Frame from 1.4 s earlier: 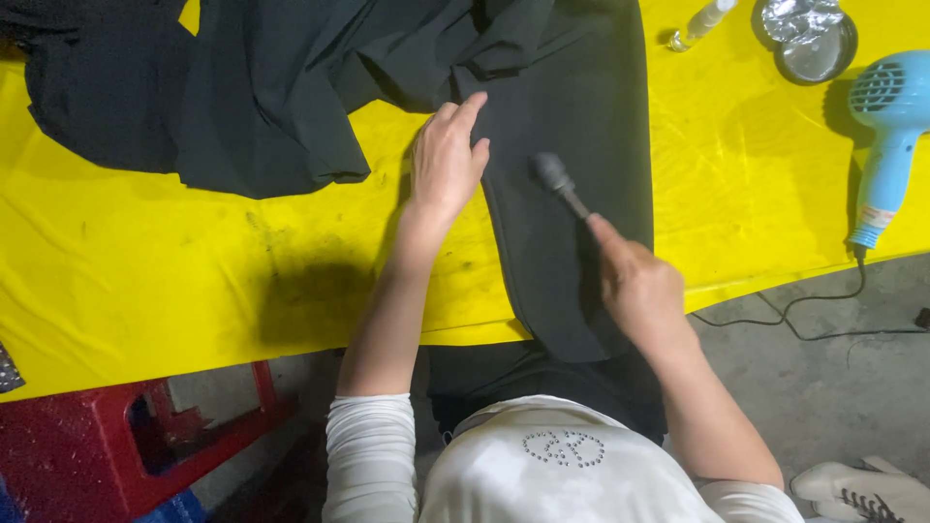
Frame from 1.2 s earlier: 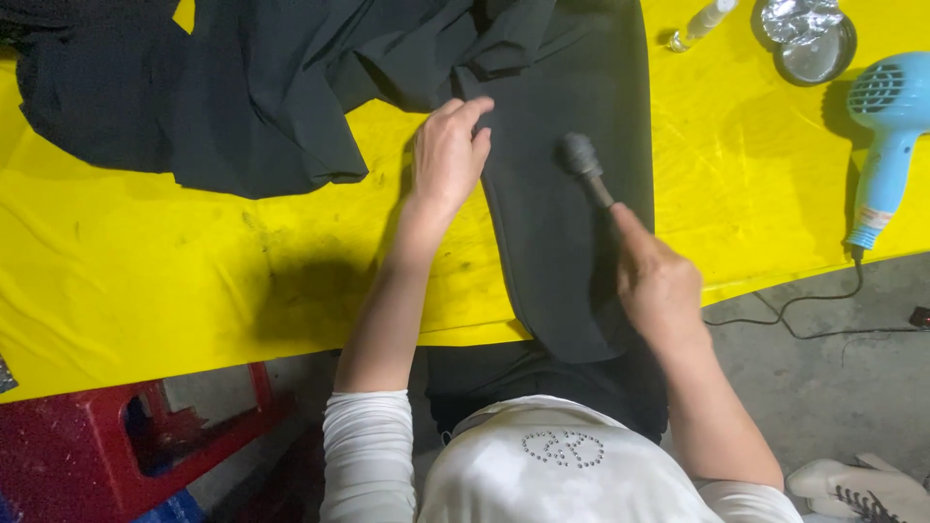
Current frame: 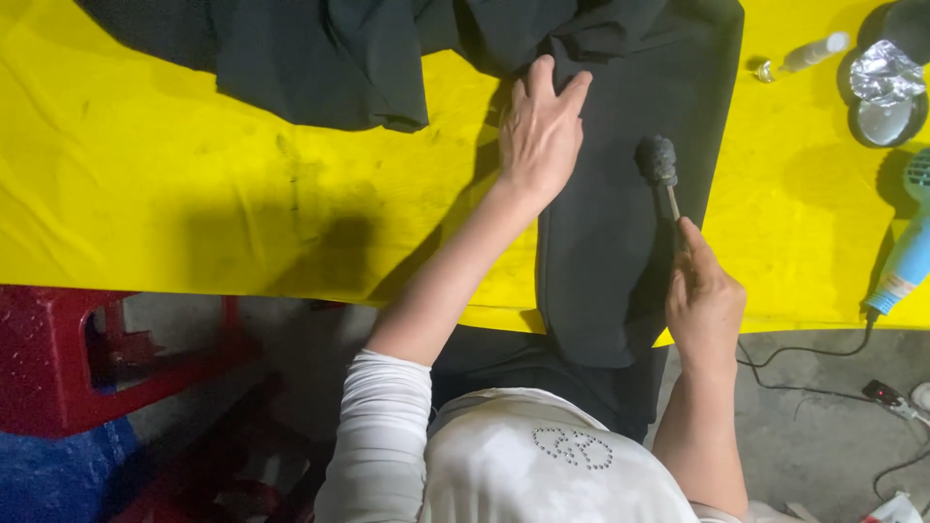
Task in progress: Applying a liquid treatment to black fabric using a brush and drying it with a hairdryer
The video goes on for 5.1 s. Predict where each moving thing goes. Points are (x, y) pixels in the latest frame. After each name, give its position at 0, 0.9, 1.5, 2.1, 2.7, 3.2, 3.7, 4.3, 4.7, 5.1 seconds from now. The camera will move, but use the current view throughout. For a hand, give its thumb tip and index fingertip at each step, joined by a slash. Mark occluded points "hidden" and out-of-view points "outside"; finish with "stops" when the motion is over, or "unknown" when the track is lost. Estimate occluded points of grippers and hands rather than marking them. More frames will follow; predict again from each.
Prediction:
stick brush with dark padded tip: (676, 214) (661, 215) (705, 211) (655, 188) (802, 197) (819, 199) stops
small clear spray bottle with white top: (799, 57) (799, 57) (799, 57) (799, 57) (799, 57) (799, 57) (799, 57) (706, 133) (644, 161) (713, 131)
left hand: (568, 112)/(582, 74) (582, 119)/(607, 100) (601, 103)/(633, 84) (591, 109)/(612, 87) (588, 114)/(604, 84) (595, 117)/(607, 88) (602, 114)/(602, 96) (599, 118)/(596, 98) (580, 109)/(599, 84) (585, 121)/(607, 93)
right hand: (679, 260)/(685, 225) (667, 268)/(669, 221) (693, 270)/(706, 225) (645, 238)/(651, 194) (770, 252)/(785, 213) (800, 230)/(808, 219) (793, 63)/(856, 42) (696, 164)/(711, 87) (641, 177)/(639, 131) (710, 167)/(721, 143)

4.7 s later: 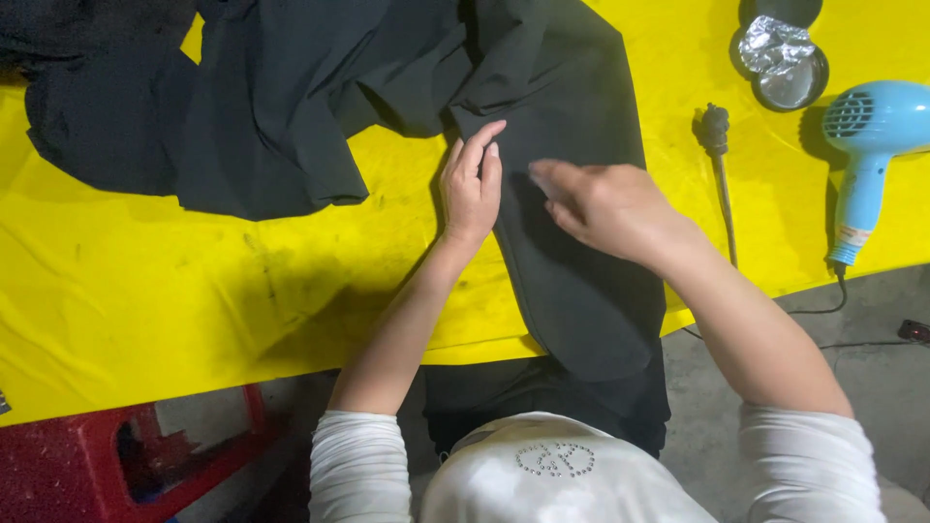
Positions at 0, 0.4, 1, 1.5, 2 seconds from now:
small clear spray bottle with white top: (551, 187) (606, 147) (545, 219) (681, 113) (693, 64)
left hand: (493, 150)/(503, 126) (501, 159)/(513, 132) (505, 156)/(509, 133) stops
right hand: (550, 203)/(538, 164) (612, 179)/(613, 158) (544, 234)/(531, 204) (669, 129)/(703, 70) (671, 80)/(709, 8)

